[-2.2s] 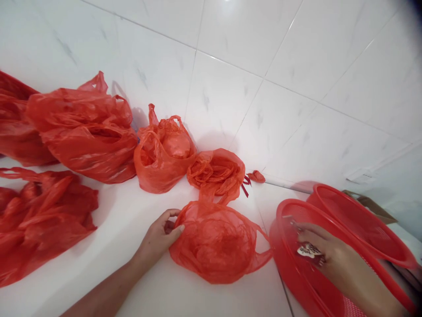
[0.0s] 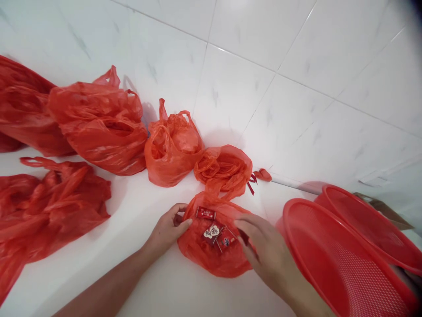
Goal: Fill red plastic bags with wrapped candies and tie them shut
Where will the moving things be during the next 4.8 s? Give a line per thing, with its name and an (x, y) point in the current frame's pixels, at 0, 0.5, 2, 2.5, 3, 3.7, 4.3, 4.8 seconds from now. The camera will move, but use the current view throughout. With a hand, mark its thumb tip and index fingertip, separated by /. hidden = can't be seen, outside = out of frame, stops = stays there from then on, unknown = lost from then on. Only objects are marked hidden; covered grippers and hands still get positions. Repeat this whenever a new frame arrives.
red plastic bag: (216, 240) (221, 238) (236, 239) (226, 267) (213, 265) (215, 223) (213, 241) (212, 248)
red wrapped candy: (243, 236) (216, 231) hidden hidden hidden hidden hidden hidden
left hand: (192, 218)/(193, 211) (192, 219)/(193, 211) (183, 198)/(175, 173) (142, 292)/(155, 204) (204, 239)/(204, 223) (196, 199)/(201, 199) (202, 206)/(205, 209) (217, 221)/(208, 204)
right hand: (247, 237)/(236, 224) (265, 246)/(274, 224) (338, 238)/(339, 238) (282, 296)/(294, 241) (248, 247)/(243, 243) (246, 207)/(240, 217) (233, 211)/(214, 219) (218, 212)/(217, 227)

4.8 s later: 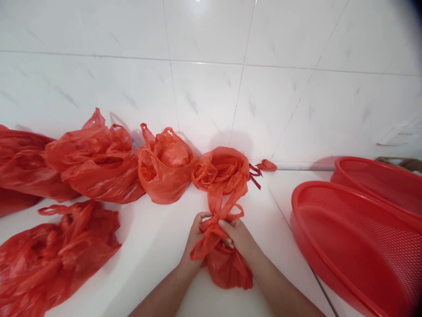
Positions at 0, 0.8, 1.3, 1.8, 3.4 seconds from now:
red plastic bag: (224, 257) (226, 255) (229, 256) (236, 250) (76, 234)
left hand: (220, 228)/(210, 212) (210, 219)/(215, 218) (220, 236)/(220, 232) (219, 246)/(231, 249) unknown
right hand: (219, 219)/(222, 235) (222, 232)/(214, 217) (226, 227)/(219, 222) (242, 212)/(241, 210) (243, 210)/(240, 209)

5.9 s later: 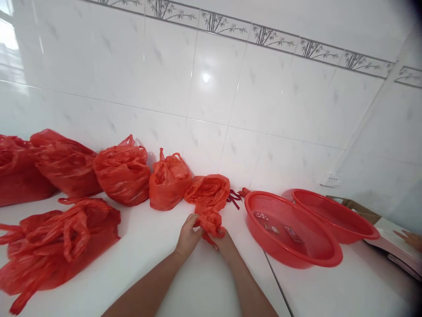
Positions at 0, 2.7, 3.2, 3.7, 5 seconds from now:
red plastic bag: (209, 224) hidden (210, 252) (210, 254) (202, 237)
left hand: (205, 227)/(204, 221) (187, 235)/(186, 221) (192, 247)/(200, 231) unknown

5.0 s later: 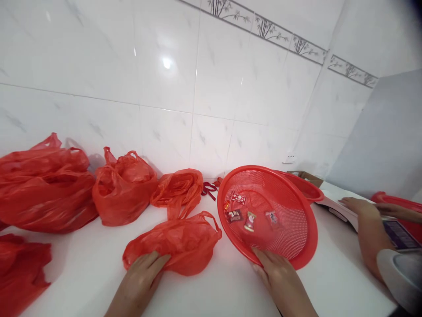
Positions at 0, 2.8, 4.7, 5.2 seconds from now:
red plastic bag: (175, 246) (182, 253) hidden hidden
red and gold wrapped candy: hidden hidden (196, 232) (196, 251)
left hand: (161, 269)/(170, 258) (146, 244)/(143, 239) unknown
right hand: (257, 263)/(252, 250) (203, 226)/(201, 218) (203, 234)/(197, 234) (265, 258)/(250, 234)

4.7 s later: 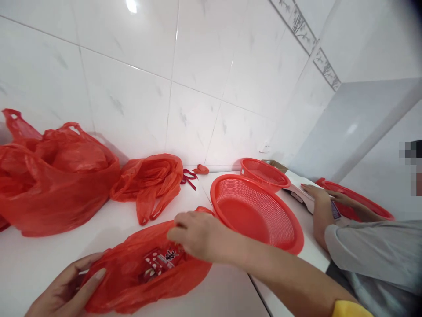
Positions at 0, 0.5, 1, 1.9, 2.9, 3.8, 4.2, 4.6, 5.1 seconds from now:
red plastic bag: hidden hidden hidden (159, 243) (140, 230) (153, 237) (146, 248) (147, 256) (157, 255)
red plastic mesh basket: (257, 214) (259, 217) (272, 223) (280, 239) stops
red and gold wrapped candy: (175, 234) (175, 257) (175, 257) hidden hidden hidden hidden hidden hidden
right hand: (186, 237)/(178, 237) (250, 251)/(236, 229) (262, 254)/(253, 233) (217, 191)/(210, 177) (184, 204)/(178, 189) (156, 208)/(156, 215) (162, 207)/(150, 217) (139, 233)/(136, 236) (140, 228)/(142, 226)

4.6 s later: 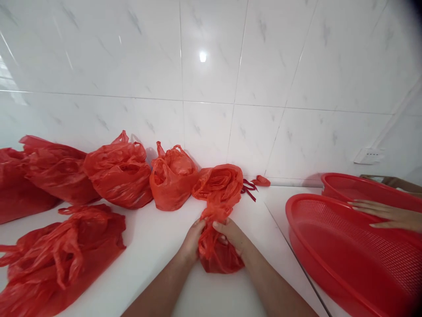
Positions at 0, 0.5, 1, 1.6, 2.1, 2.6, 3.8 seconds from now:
red plastic bag: (218, 243) (225, 246) (221, 250) (227, 254) (240, 243) (247, 249) hidden
left hand: (210, 216)/(218, 220) (217, 224)/(213, 210) (207, 216)/(211, 219) (221, 228)/(223, 225) (227, 239)/(233, 239) (236, 252)/(239, 261) unknown
right hand: (213, 222)/(210, 225) (213, 219)/(213, 218) (213, 231)/(208, 217) (225, 227)/(217, 217) (253, 215)/(248, 211) (257, 215)/(250, 211) (230, 224)/(228, 228)

